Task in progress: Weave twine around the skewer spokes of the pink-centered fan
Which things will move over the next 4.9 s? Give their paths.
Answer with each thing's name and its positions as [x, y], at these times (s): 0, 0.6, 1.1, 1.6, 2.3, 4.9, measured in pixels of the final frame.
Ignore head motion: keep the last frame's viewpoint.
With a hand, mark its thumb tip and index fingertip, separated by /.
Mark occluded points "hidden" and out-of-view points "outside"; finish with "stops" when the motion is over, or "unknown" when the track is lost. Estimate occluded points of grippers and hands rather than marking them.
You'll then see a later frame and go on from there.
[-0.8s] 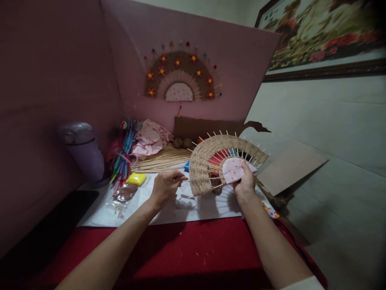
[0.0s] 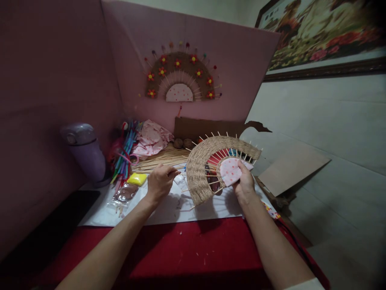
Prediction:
pink-centered woven twine fan: [223, 161] [218, 163] [217, 164] [216, 165] [212, 170] hidden
left hand: [178, 171]/[177, 173] [180, 172]/[178, 174] [176, 169]/[174, 171] [176, 170]/[175, 171] [175, 170]/[172, 171] [201, 184]/[202, 179]

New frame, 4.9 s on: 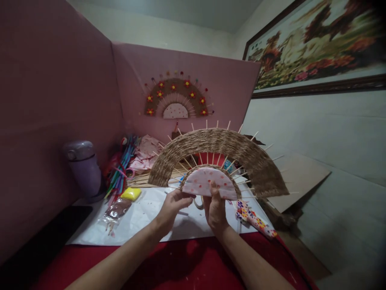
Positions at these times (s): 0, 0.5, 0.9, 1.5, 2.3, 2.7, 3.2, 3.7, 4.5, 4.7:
pink-centered woven twine fan: hidden [222, 186] [180, 192] [171, 191] [169, 195] stops
left hand: [193, 199]/[194, 193] [192, 178]/[197, 179] [160, 175]/[165, 175] [152, 176]/[154, 175] [154, 178]/[155, 179] [155, 178]/[155, 180] stops

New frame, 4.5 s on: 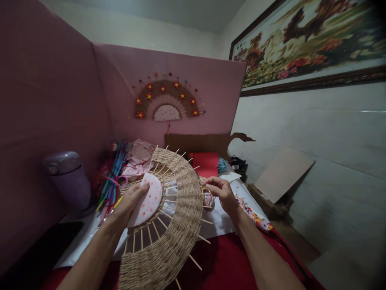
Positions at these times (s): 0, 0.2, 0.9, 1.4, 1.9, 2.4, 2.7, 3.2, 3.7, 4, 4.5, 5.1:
pink-centered woven twine fan: [168, 201] [169, 202] [166, 199] [166, 199] [164, 197] [164, 194] [163, 195] [162, 196] [160, 193] [158, 189] [158, 187] [155, 186]
left hand: [152, 185]/[152, 187] [152, 185]/[151, 188] [148, 184]/[149, 184] [147, 185]/[149, 183] [145, 184]/[146, 183] [143, 181]/[143, 182] unknown
right hand: [206, 186]/[204, 187] [203, 187]/[204, 189] [206, 185]/[206, 188] [202, 189]/[201, 191] [203, 188]/[202, 190] [201, 192]/[198, 194] [202, 192]/[200, 191] [199, 192]/[197, 196] [199, 193]/[195, 194] [200, 194]/[196, 194] [199, 197]/[194, 197] [198, 198]/[192, 198]

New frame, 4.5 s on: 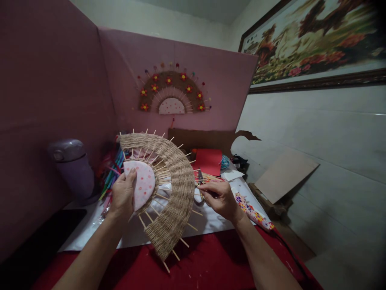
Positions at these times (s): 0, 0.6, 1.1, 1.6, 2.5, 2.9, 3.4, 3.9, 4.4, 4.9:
pink-centered woven twine fan: [160, 180] [157, 179] [157, 179] [154, 178] [153, 174] [153, 174] [159, 166] [163, 162] [160, 168] [158, 164]
left hand: [137, 171]/[138, 171] [133, 174]/[136, 172] [133, 175]/[137, 172] [131, 176]/[134, 173] [140, 176]/[137, 172] [139, 176]/[136, 172] [145, 167]/[142, 163] [149, 163]/[148, 160] [147, 170]/[147, 167] [145, 167]/[143, 164]
right hand: [202, 192]/[197, 191] [201, 193]/[195, 193] [198, 193]/[195, 192] [195, 197]/[193, 201] [197, 201]/[191, 201] [196, 204]/[193, 205] [207, 204]/[200, 203] [204, 196]/[198, 195] [200, 205]/[193, 202] [201, 218]/[197, 218]

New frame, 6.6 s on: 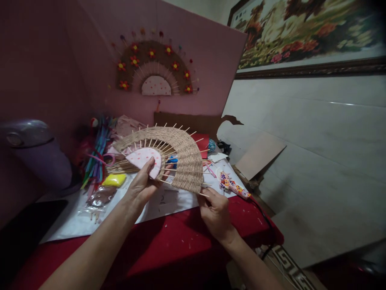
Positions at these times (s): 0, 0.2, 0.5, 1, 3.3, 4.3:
pink-centered woven twine fan: [158, 152] [153, 149] [149, 145] [148, 144] hidden [176, 165]
right hand: [200, 195]/[193, 195] [199, 197]/[192, 194] [200, 201]/[194, 197] [200, 201]/[195, 200] [214, 180]/[211, 181] [215, 176]/[215, 181]

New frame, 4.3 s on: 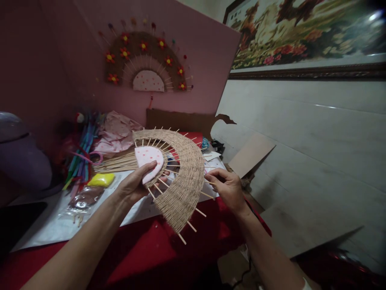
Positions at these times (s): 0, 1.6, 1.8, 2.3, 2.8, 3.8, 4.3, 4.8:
pink-centered woven twine fan: [168, 164] [173, 173] [173, 173] [172, 175] [173, 176] [172, 179] [169, 177] [168, 178]
short piece of twine: hidden hidden hidden hidden hidden [210, 151] [203, 143] hidden
left hand: [158, 165]/[162, 162] [159, 170]/[164, 170] [159, 169]/[164, 169] [160, 171]/[163, 173] [161, 173]/[165, 175] [160, 175]/[163, 176] [158, 172]/[161, 174] [158, 172]/[161, 173]
right hand: [207, 175]/[207, 180] [211, 168]/[211, 170] [207, 169]/[206, 168] [214, 161]/[215, 163] [211, 161]/[209, 163] [208, 137]/[209, 134] [207, 136]/[208, 125] [200, 134]/[197, 129]

